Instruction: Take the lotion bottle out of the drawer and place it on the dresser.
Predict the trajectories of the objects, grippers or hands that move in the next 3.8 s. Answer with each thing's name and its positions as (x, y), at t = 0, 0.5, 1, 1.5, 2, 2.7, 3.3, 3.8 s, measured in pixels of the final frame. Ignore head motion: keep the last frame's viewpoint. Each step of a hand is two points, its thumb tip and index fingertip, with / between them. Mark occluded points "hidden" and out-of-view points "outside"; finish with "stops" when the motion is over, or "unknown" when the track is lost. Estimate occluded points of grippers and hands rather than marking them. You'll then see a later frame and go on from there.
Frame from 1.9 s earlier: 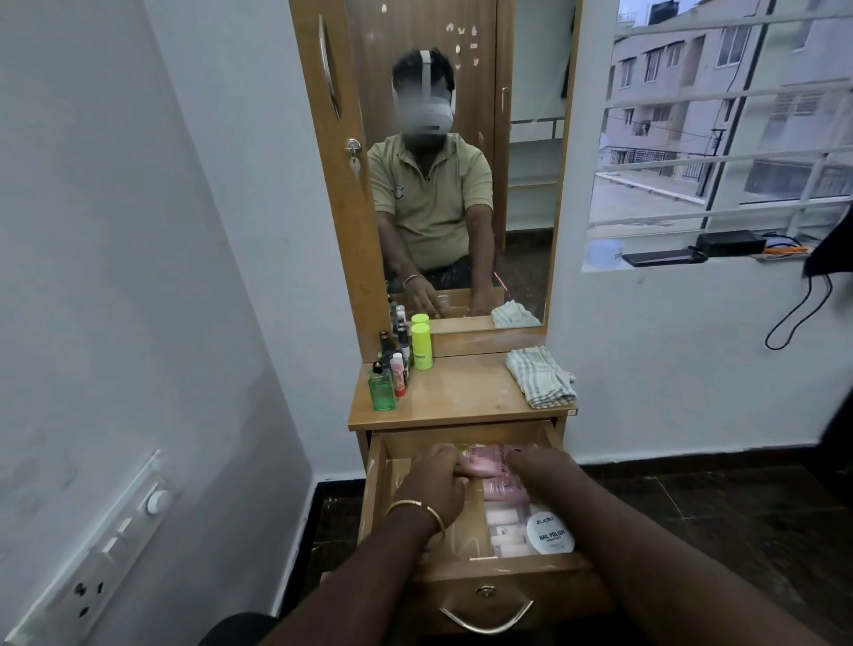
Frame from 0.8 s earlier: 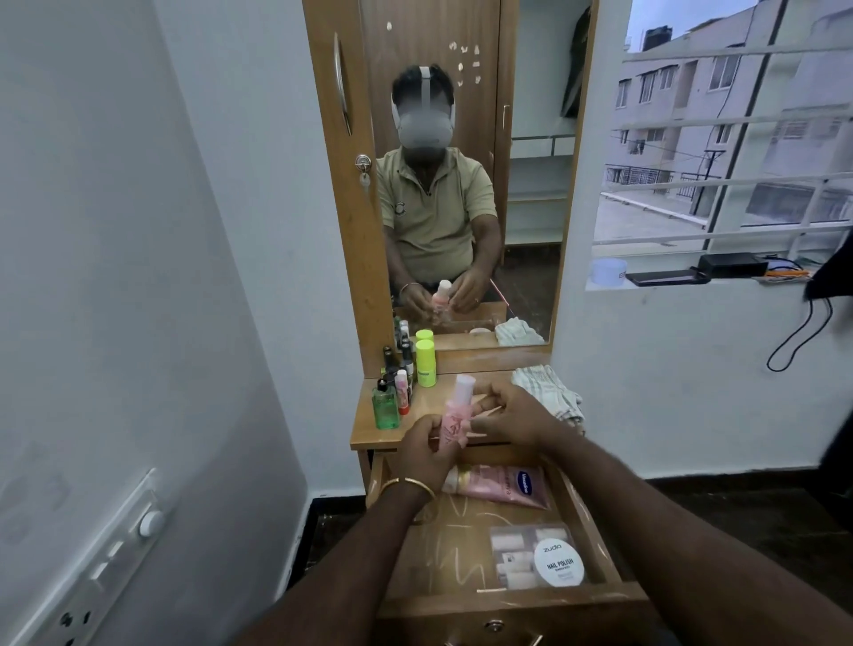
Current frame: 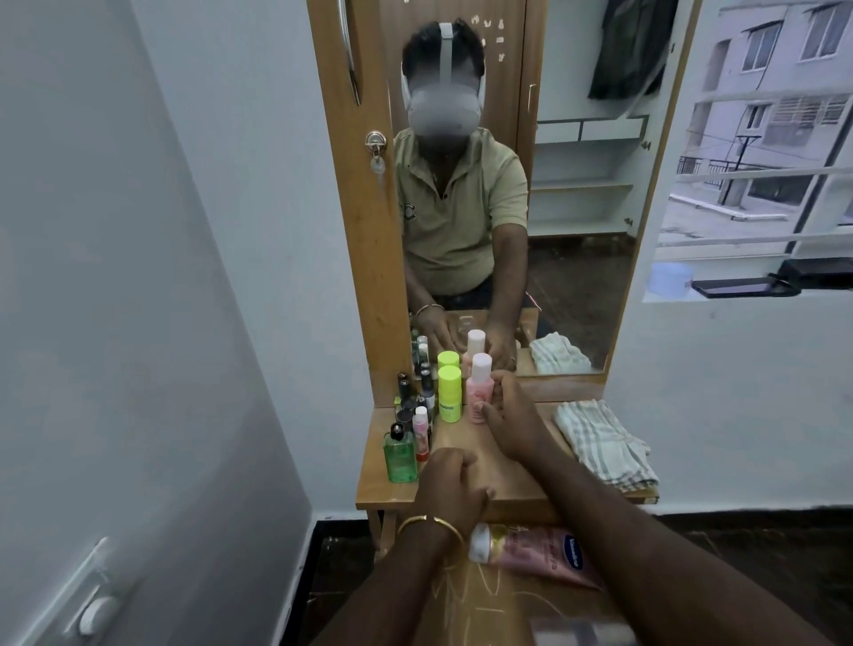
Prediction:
pink Vaseline lotion tube: (536, 551) (536, 551) (536, 551) (539, 542) (539, 547) (537, 547) (529, 476) (472, 384)
left hand: (491, 487)/(475, 456) (490, 489)/(473, 460) (489, 544)/(495, 526) (497, 565)/(491, 544) (491, 547)/(482, 529) (482, 572)/(475, 537) (511, 572)/(495, 541) (477, 477)/(471, 427)
right hand: (480, 404)/(486, 378) (480, 410)/(487, 381) (524, 479)/(518, 464) (507, 557)/(511, 543) (510, 555)/(511, 557) (511, 541)/(503, 560) (503, 526)/(516, 507) (467, 419)/(484, 395)

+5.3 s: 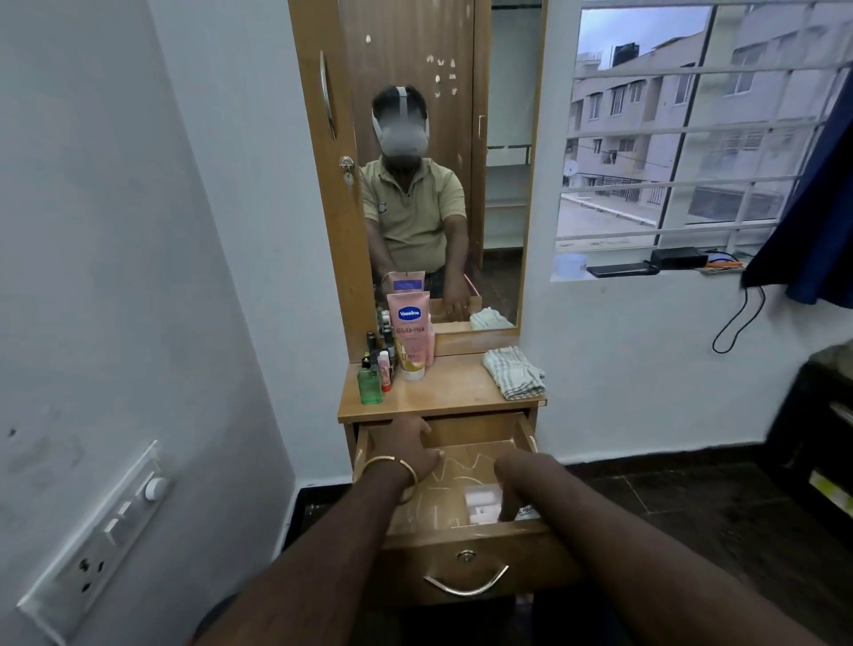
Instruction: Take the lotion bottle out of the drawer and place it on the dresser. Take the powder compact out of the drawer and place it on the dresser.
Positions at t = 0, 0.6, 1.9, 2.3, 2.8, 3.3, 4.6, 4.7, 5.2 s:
round white compact jar: hidden (464, 441) (412, 387) stops
clear plastic box of pale pink items: (493, 505) (493, 505) (506, 502) (506, 502) (507, 499) (476, 408) (462, 367) stops
left hand: (444, 450)/(430, 429) (431, 452)/(418, 437) (479, 495)/(475, 484) (480, 485)/(470, 486) (475, 478)/(479, 482) (443, 420)/(446, 419) (462, 389)/(469, 389) (461, 387)/(468, 387) (481, 384)/(478, 378)
right hand: (503, 521)/(505, 485) (456, 460)/(466, 424) (483, 411)/(489, 394) (498, 413)/(505, 394) (499, 421)/(505, 403) (502, 388)/(520, 371) (511, 356)/(534, 347) (507, 359)/(542, 366) (514, 365)/(529, 356)

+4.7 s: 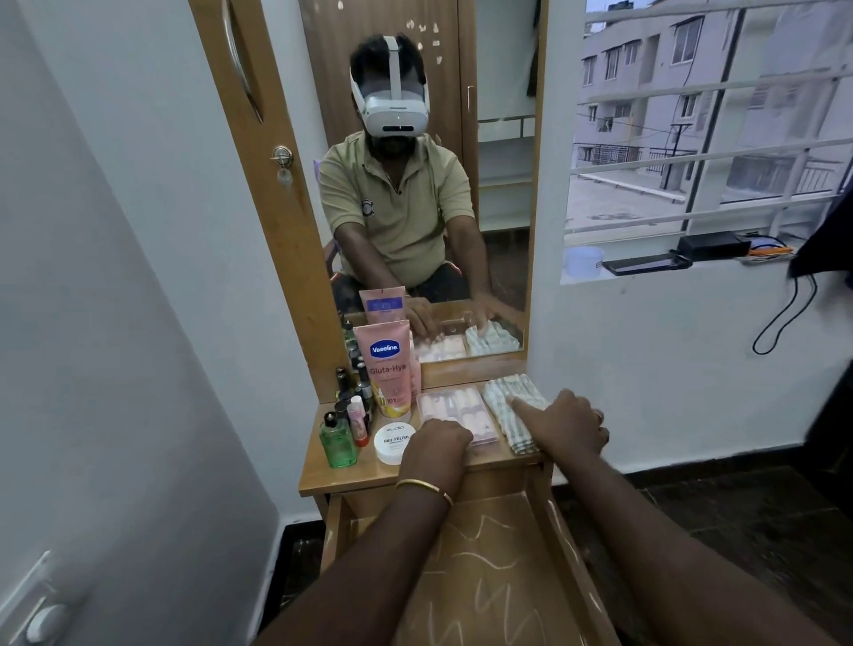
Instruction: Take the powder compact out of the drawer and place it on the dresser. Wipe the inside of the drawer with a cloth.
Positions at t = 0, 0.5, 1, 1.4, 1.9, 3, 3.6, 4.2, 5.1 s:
green and white checked cloth: (516, 410) (522, 411) (464, 449) (429, 506) (450, 536) (335, 536) (329, 545) (327, 536) outside
left hand: (456, 443)/(466, 438) (482, 443)/(477, 430) (450, 433)/(456, 434) (380, 469)/(381, 473) (435, 515)/(442, 514) (267, 516)/(322, 521) (266, 517)/(323, 513) (262, 517)/(320, 520) (243, 538)/(304, 533)
right hand: (514, 400)/(559, 404) (523, 407)/(542, 394) (454, 499)/(453, 464) (457, 494)/(462, 442) (450, 502)/(443, 454) (352, 544)/(326, 511) (351, 558)/(323, 515) (336, 548)/(325, 508) outside

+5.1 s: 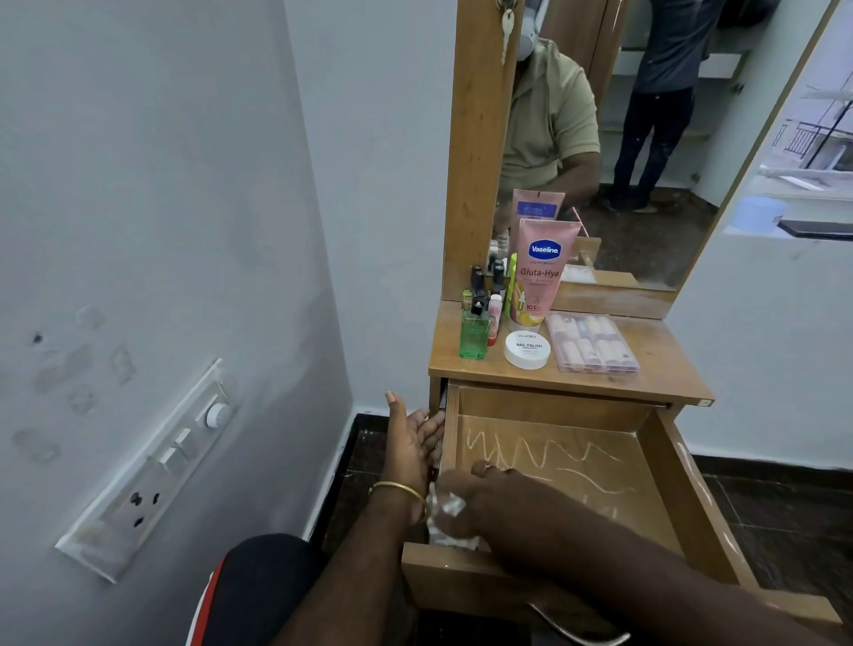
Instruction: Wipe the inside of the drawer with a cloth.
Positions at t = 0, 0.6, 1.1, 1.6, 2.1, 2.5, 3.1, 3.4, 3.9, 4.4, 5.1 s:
green and white checked cloth: (450, 519) (454, 519) (450, 400) (448, 466) (453, 439) (451, 403) (463, 505) (463, 557) (437, 561) (490, 568) (602, 582)
left hand: (393, 391)/(425, 408) (387, 397)/(427, 410) (394, 403)/(435, 413) (391, 402)/(436, 415) (393, 407)/(443, 424) (398, 412)/(439, 427) (389, 409)/(433, 432) (363, 407)/(418, 412) (363, 403)/(419, 411) (369, 409)/(422, 416) (451, 406)/(513, 406)
right hand: (463, 523)/(431, 505) (482, 515)/(447, 525) (464, 411)/(443, 378) (461, 491)/(433, 445) (464, 454)/(437, 431) (465, 419)/(450, 389) (492, 495)/(435, 483) (477, 557)/(447, 564) (445, 571)/(420, 575) (503, 581)/(471, 577) (607, 594)/(572, 584)

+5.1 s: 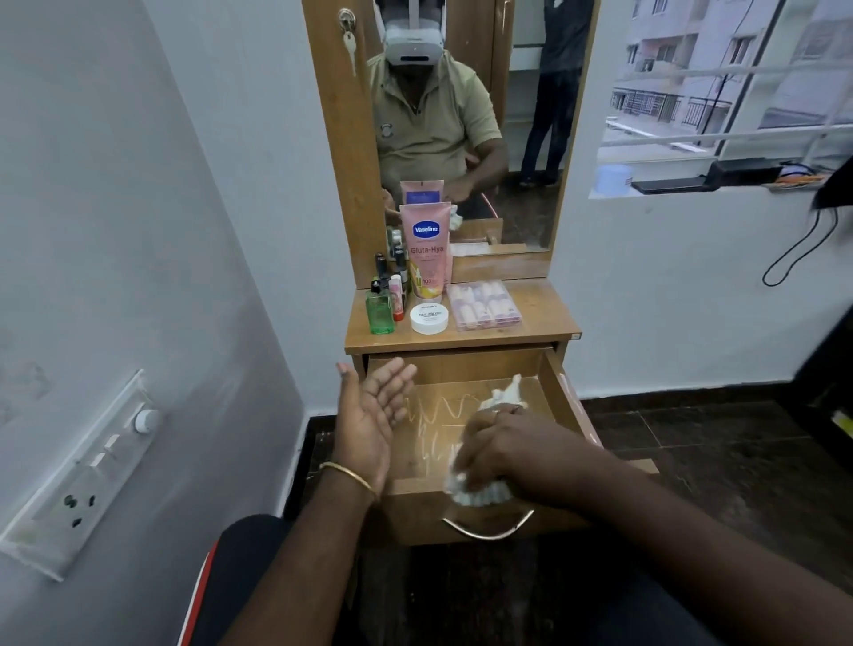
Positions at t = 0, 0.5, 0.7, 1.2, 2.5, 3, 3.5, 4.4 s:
green and white checked cloth: (480, 477) (586, 459) (538, 461) (670, 455) (494, 473) (713, 457) (717, 505) (366, 380)
left hand: (343, 363)/(405, 359) (382, 368)/(440, 370) (440, 359)/(489, 368) (464, 362)/(511, 380) (291, 374)/(356, 370) (328, 365)/(388, 361) (321, 368)/(382, 362) (274, 389)/(323, 378)
right hand: (483, 484)/(458, 485) (596, 488)/(575, 480) (544, 499)/(516, 488) (668, 470)/(653, 475) (506, 493)/(482, 478) (755, 471)/(699, 456) (785, 517)/(695, 490) (376, 381)/(363, 372)

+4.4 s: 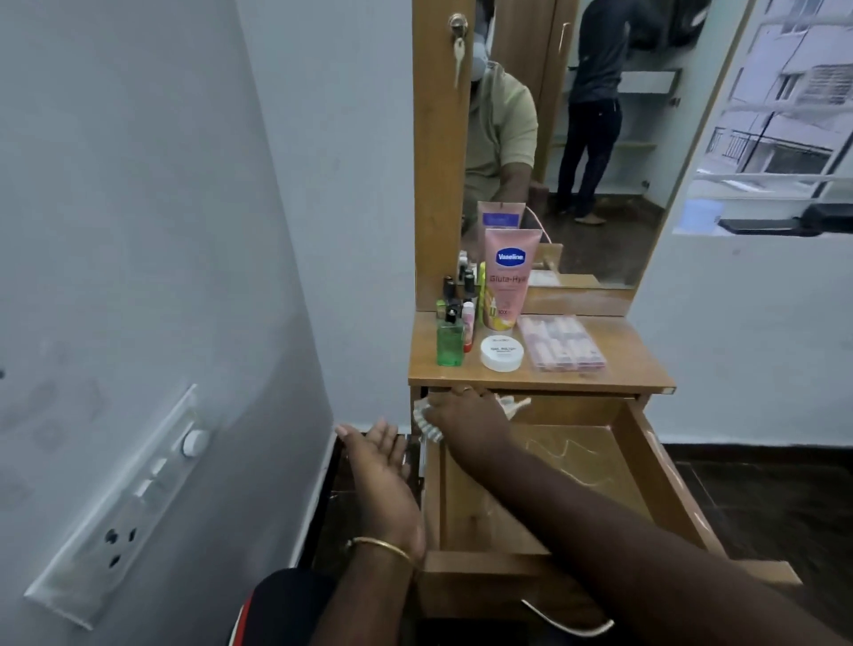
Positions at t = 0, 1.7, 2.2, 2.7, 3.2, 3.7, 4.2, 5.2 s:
green and white checked cloth: (432, 418) (728, 547) (707, 519) (721, 538) (663, 455) (629, 411) (655, 450) (748, 536)
left hand: (343, 428)/(388, 414) (597, 416)/(620, 443) (589, 420)/(617, 449) (586, 422)/(620, 453) (587, 423)/(616, 454) (592, 424)/(616, 458) (592, 426)/(616, 463) (456, 404)/(511, 419)
right hand: (444, 422)/(428, 408) (757, 548)/(718, 542) (729, 532)/(690, 506) (752, 538)/(707, 527) (698, 475)/(663, 456) (642, 418)/(634, 410) (670, 463)/(655, 441) (764, 531)/(734, 543)

